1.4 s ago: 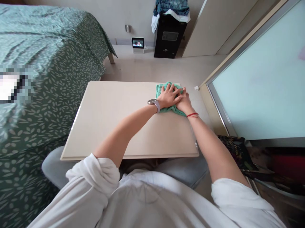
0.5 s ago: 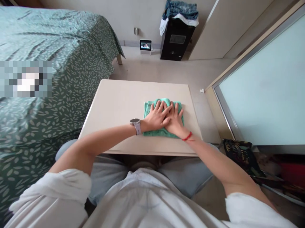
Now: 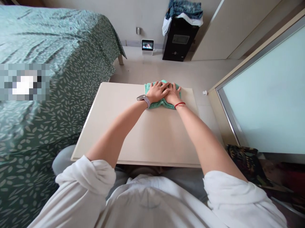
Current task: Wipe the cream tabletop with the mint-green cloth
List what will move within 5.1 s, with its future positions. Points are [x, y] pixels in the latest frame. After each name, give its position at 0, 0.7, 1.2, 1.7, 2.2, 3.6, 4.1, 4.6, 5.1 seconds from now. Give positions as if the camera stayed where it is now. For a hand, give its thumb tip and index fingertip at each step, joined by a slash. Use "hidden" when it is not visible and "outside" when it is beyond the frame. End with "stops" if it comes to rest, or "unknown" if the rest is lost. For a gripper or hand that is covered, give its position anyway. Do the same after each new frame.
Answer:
mint-green cloth: [163, 95] [152, 138] [145, 120] [143, 95] [140, 112] [131, 94] [128, 112] [120, 147] [120, 102]
left hand: [167, 90]/[169, 83] [160, 150]/[159, 126] [153, 123]/[154, 109] [149, 89]/[151, 83] [148, 112]/[149, 101] [136, 89]/[137, 82] [135, 112]/[135, 100] [131, 151]/[128, 131] [125, 96]/[128, 89]
right hand: [162, 90]/[162, 81] [147, 142]/[150, 122] [139, 125]/[135, 108] [138, 95]/[136, 85] [135, 116]/[132, 102] [125, 94]/[124, 83] [121, 117]/[119, 103] [115, 155]/[102, 137] [114, 101]/[113, 90]

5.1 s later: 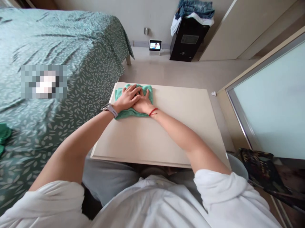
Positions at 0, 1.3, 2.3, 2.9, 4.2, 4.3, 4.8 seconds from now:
mint-green cloth: [134, 101] [127, 141] [125, 97] [117, 138] [141, 101] [142, 107] [153, 140]
left hand: [140, 96]/[142, 89] [133, 140]/[134, 124] [126, 91]/[127, 84] [116, 138]/[115, 124] [148, 98]/[148, 90] [149, 104]/[149, 95] [165, 143]/[161, 124]
right hand: [129, 101]/[128, 90] [120, 147]/[115, 129] [118, 96]/[115, 88] [109, 147]/[96, 134] [136, 102]/[134, 91] [137, 109]/[134, 97] [147, 145]/[142, 128]

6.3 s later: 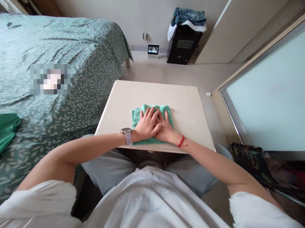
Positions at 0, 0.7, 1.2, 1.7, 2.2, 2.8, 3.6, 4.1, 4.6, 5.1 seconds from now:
mint-green cloth: [152, 124] [161, 106] [163, 92] [165, 114] [172, 132] [177, 94] [180, 132] [185, 114] [185, 94] [189, 109]
left hand: [160, 125]/[157, 111] [169, 103]/[168, 96] [169, 86]/[171, 82] [174, 128]/[174, 108] [175, 150]/[184, 126] [180, 104]/[186, 89] [183, 149]/[193, 127] [186, 123]/[196, 108] [187, 100]/[196, 86] [190, 120]/[196, 103]
right hand: [149, 129]/[143, 113] [156, 108]/[153, 97] [159, 89]/[159, 83] [158, 121]/[156, 106] [167, 140]/[162, 121] [173, 98]/[171, 87] [175, 140]/[172, 121] [179, 116]/[177, 104] [181, 93]/[183, 83] [184, 110]/[193, 97]

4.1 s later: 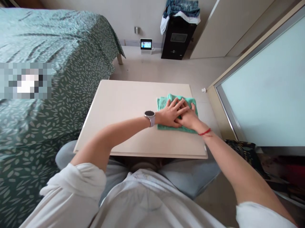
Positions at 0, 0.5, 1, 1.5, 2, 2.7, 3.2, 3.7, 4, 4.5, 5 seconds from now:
mint-green cloth: [177, 114] [178, 93] [181, 109] [167, 139] [159, 97] [116, 92] [120, 95] [179, 97] [175, 101] [110, 103] [124, 108]
left hand: [177, 124]/[188, 108] [179, 99]/[188, 84] [182, 120]/[188, 102] [165, 162]/[173, 135] [164, 104]/[163, 88] [118, 92]/[116, 81] [126, 95]/[120, 84] [183, 100]/[180, 87] [177, 105]/[176, 92] [110, 105]/[109, 93] [131, 109]/[123, 97]
right hand: [171, 117]/[168, 104] [172, 92]/[175, 81] [176, 110]/[185, 96] [161, 144]/[168, 126] [153, 97]/[159, 85] [114, 91]/[116, 80] [120, 96]/[119, 85] [175, 96]/[179, 87] [170, 100]/[175, 92] [105, 104]/[109, 92] [123, 109]/[122, 97]

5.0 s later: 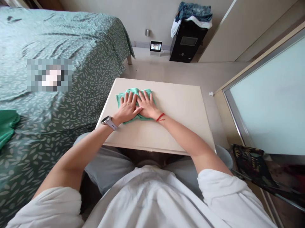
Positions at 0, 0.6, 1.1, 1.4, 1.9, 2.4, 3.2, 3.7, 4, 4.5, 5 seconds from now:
mint-green cloth: [136, 105] [194, 115] [141, 113] [116, 118] [161, 120] [195, 135] [111, 130] [162, 133] [196, 135] [155, 116] [119, 113]
left hand: [143, 106]/[136, 94] [203, 120]/[199, 104] [144, 117]/[140, 102] [117, 122]/[111, 107] [173, 126]/[161, 110] [207, 146]/[202, 125] [107, 139]/[103, 123] [173, 144]/[165, 122] [208, 145]/[202, 124] [159, 121]/[154, 106] [122, 114]/[116, 103]
right hand: [135, 106]/[134, 95] [192, 113]/[196, 104] [137, 114]/[140, 101] [110, 120]/[111, 106] [161, 122]/[160, 110] [195, 136]/[200, 125] [100, 136]/[102, 120] [162, 135]/[163, 122] [196, 135]/[200, 123] [152, 117]/[155, 105] [117, 113]/[116, 101]

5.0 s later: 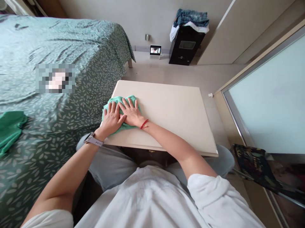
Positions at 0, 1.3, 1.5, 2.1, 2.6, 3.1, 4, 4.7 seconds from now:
mint-green cloth: [122, 113] [139, 99] [126, 99] [172, 96] [183, 95] [130, 90] [171, 91] [183, 101]
left hand: [125, 114]/[119, 103] [140, 99]/[140, 90] [126, 100]/[125, 91] [177, 97]/[173, 87] [186, 94]/[183, 86] [131, 87]/[131, 81] [175, 88]/[172, 81] [183, 101]/[184, 93]
right hand: [120, 113]/[119, 102] [139, 99]/[141, 89] [124, 99]/[125, 89] [172, 95]/[173, 88] [182, 93]/[184, 85] [131, 86]/[131, 80] [171, 87]/[171, 82] [180, 99]/[185, 92]

